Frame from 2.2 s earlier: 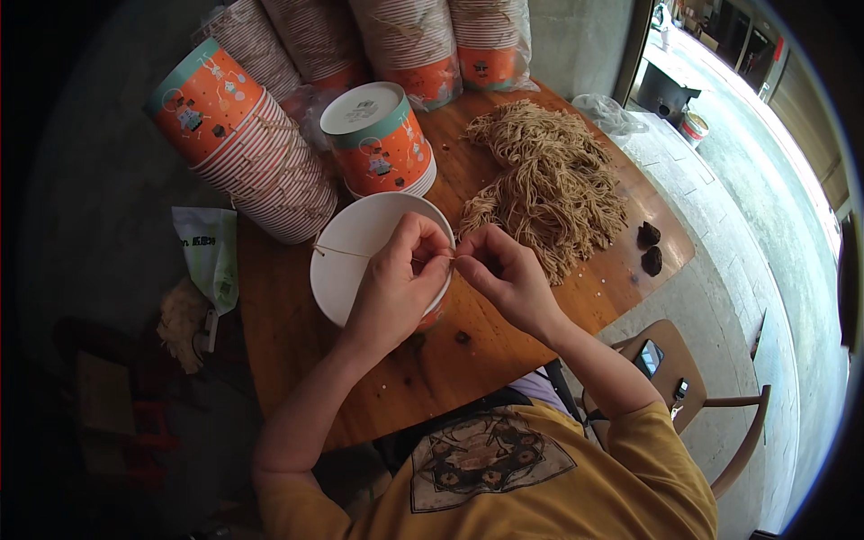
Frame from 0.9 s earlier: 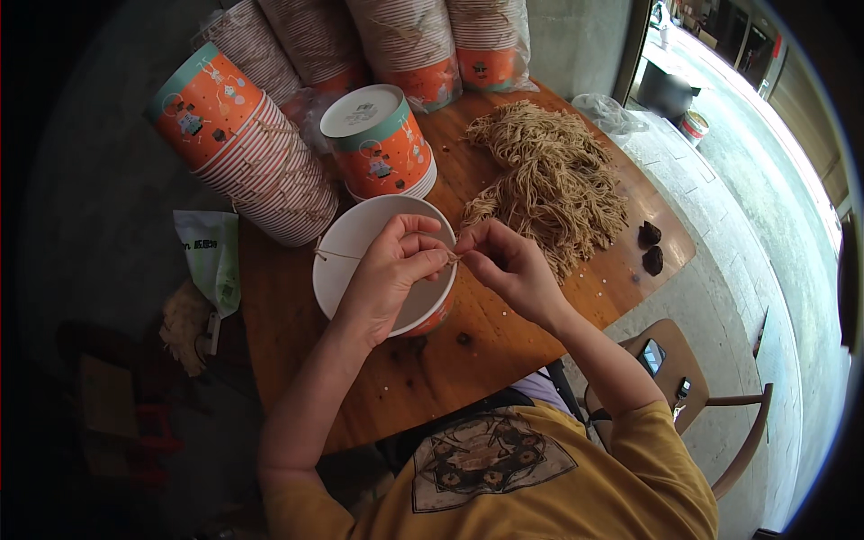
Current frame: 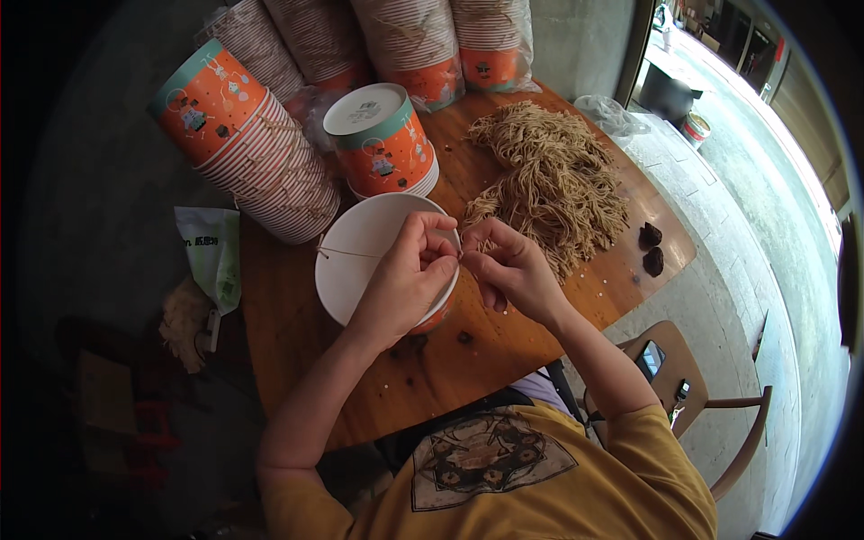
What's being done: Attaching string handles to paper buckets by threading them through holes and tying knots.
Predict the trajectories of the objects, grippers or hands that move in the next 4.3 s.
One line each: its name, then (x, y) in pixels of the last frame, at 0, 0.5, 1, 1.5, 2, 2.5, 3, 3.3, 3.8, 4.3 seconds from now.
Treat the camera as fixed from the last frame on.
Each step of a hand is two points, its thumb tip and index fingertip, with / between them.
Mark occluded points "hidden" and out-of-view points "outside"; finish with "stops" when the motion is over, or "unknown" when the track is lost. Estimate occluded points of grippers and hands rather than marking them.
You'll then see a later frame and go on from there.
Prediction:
orange Halloween paper bucket: (387, 263) (387, 265) (389, 267) (391, 268) (389, 270) (348, 212) (169, 27) (159, 83) (185, 98) (195, 105)
orange Halloween paper bucket: (378, 139) (378, 139) (378, 139) (378, 139) (378, 139) (378, 139) (378, 139) (378, 139) (378, 139) (359, 127)
piece of tan twine: (378, 256) (387, 259) (378, 257) (397, 251) (400, 222) (404, 117) hidden hidden hidden hidden
left hand: (455, 262)/(453, 228) (449, 258)/(447, 242) (440, 270)/(443, 241) (465, 272)/(464, 254) (453, 303)/(457, 265) (254, 209)/(275, 190) (148, 84)/(119, 59) (181, 124)/(142, 106) (194, 114)/(151, 99) (202, 142)/(165, 135)
right hand: (467, 255)/(469, 254) (480, 245)/(480, 243) (490, 237)/(486, 229) (473, 247)/(467, 238) (511, 203)/(508, 193) (500, 190)/(457, 131) outside (243, 30)/(255, 25) (358, 154)/(354, 113) (331, 120)/(344, 98)

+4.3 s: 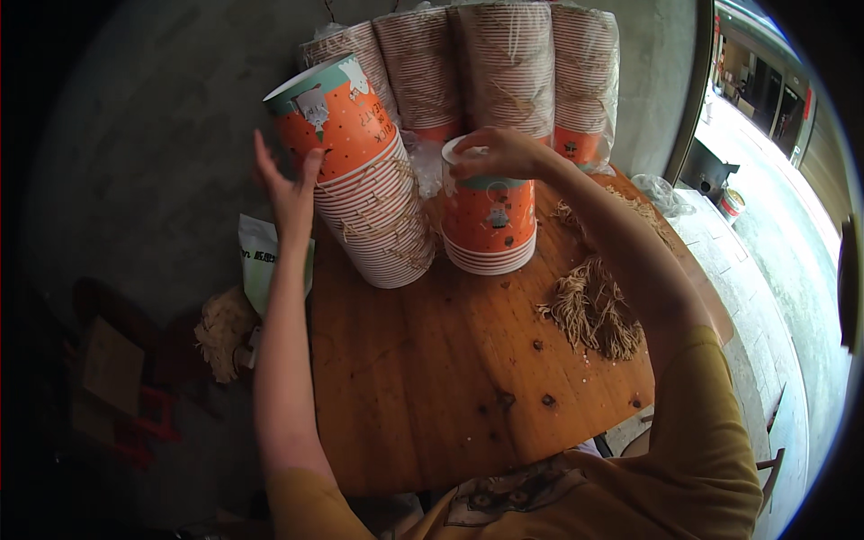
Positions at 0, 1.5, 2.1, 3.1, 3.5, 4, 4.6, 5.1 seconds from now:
orange Halloween paper bucket: (489, 192) (510, 337) (496, 344) (496, 335) (508, 328) (511, 328) (508, 334) (536, 321)
piece of tan twine: hidden hidden (557, 412) (581, 429) (582, 435) (584, 432) (590, 416) (611, 403)
left hand: (322, 159)/(271, 137) (436, 344)/(443, 333) (443, 339)/(451, 321) (457, 359)/(463, 329) (500, 368)/(508, 333) (526, 376)/(534, 342) (541, 347)/(541, 349) (577, 326)/(577, 322)
right hand: (455, 176)/(460, 155) (579, 313)/(571, 306) outside (513, 344)/(517, 344) (521, 365)/(524, 366) (538, 365)/(539, 370) (564, 361)/(561, 366) (584, 338)/(581, 336)

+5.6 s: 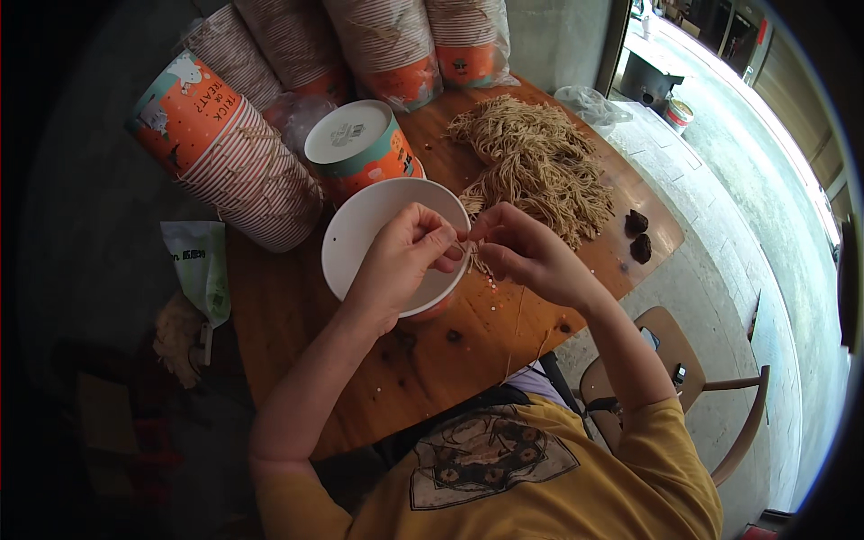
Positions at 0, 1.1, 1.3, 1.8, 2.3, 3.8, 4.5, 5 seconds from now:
orange Halloween paper bucket: (397, 248) (414, 251) (416, 252) (418, 255) (419, 256) (410, 251) stops
piece of tan twine: (517, 310) (497, 243) (495, 241) (494, 250) (496, 262) (483, 252) stops
left hand: (451, 228)/(447, 229) (478, 238)/(487, 241) (480, 240)/(486, 241) (482, 255)/(487, 244) (482, 266)/(476, 245) (475, 251)/(471, 245) (474, 244)/(478, 236) (467, 258)/(471, 237)
right hand: (484, 249)/(480, 244) (500, 251)/(508, 243) (494, 244)/(498, 252) (497, 244)/(498, 230) (507, 251)/(507, 242) (488, 257)/(495, 250) stops

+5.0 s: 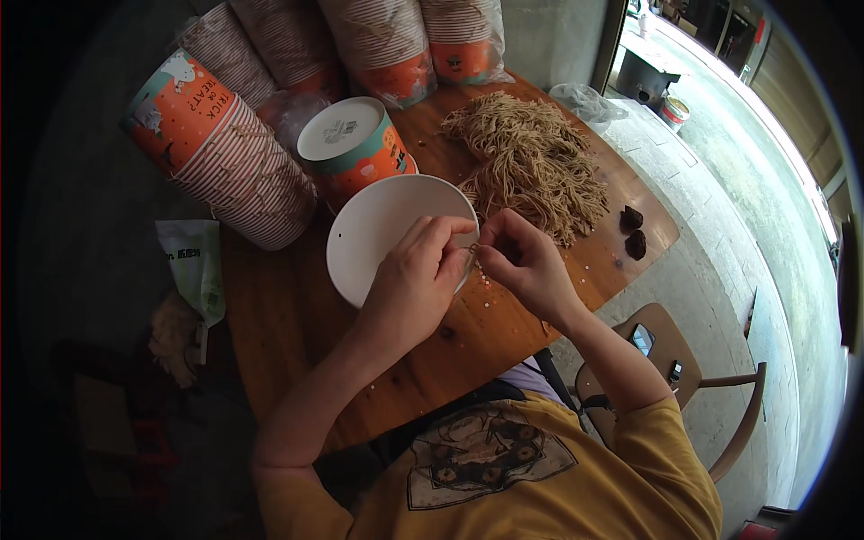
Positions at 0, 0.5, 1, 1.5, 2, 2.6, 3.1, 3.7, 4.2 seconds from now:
left hand: (459, 255)/(463, 234) (461, 248)/(460, 242) (462, 250)/(458, 234) (461, 242)/(461, 234) (461, 242)/(460, 234) (459, 247)/(456, 240) (463, 240)/(459, 227) (466, 233)/(459, 216) (455, 239)/(456, 229)

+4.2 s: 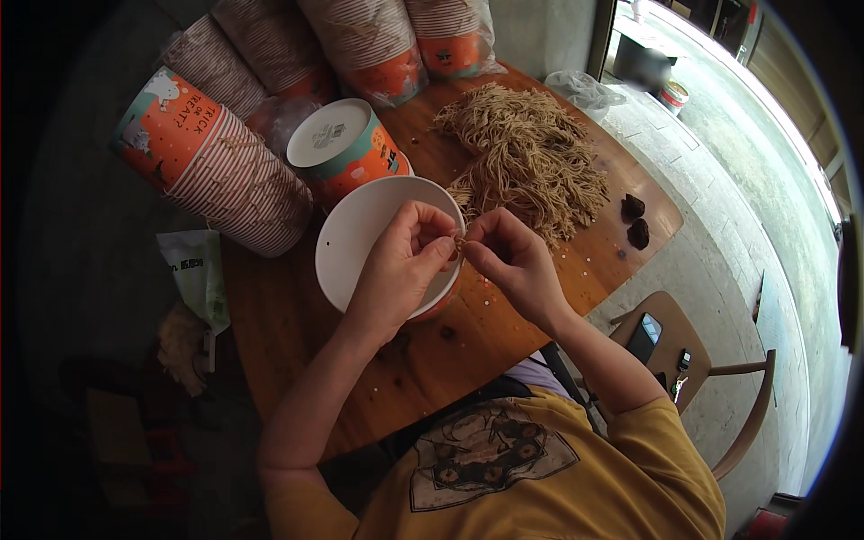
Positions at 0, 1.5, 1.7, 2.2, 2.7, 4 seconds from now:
left hand: (451, 238)/(451, 228) (448, 237)/(446, 232) (448, 239)/(448, 237) (450, 234)/(450, 209) stops

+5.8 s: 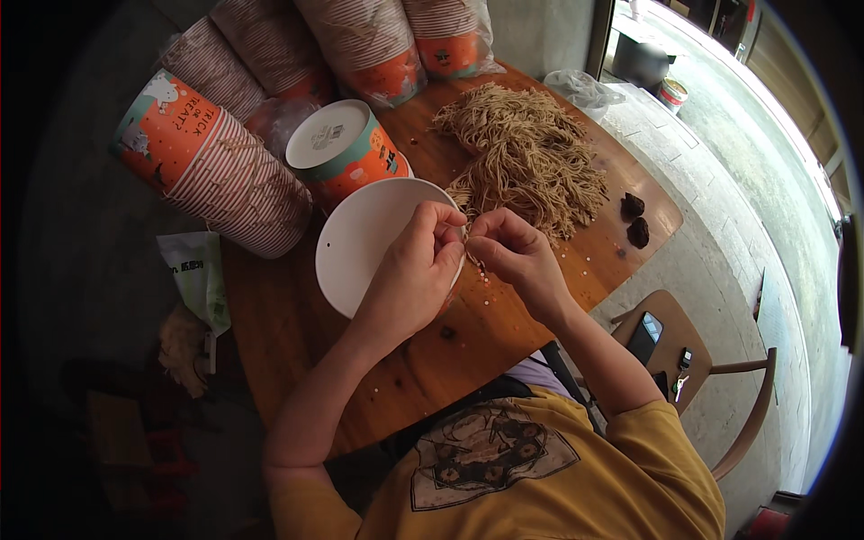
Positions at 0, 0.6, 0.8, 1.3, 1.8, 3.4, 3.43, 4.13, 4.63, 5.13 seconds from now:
orange Halloween paper bucket: (390, 251) (388, 251) (385, 250) (388, 251) (386, 252) (382, 259) (381, 261) (331, 266) (330, 263) (325, 272)
piece of tan twine: (466, 242) (460, 246) (461, 246) (465, 247) (464, 248) (411, 292) (405, 290) (343, 255) (356, 259) (340, 264)
left hand: (460, 244)/(456, 223) (443, 236)/(442, 231) (437, 235)/(437, 232) (441, 238)/(441, 236) (440, 236)/(442, 237) (369, 313)/(371, 309) (354, 309)/(359, 307) (262, 257)/(268, 242) (360, 298)/(361, 262) (327, 328)/(343, 269)
right hand: (475, 240)/(474, 240) (475, 247)/(479, 247) (478, 251)/(484, 252) (486, 250)/(488, 247) (472, 260)/(473, 244) (447, 250)/(431, 258) (458, 248)/(435, 256) (532, 188)/(505, 197) (405, 288)/(403, 288) (387, 286)/(385, 277)

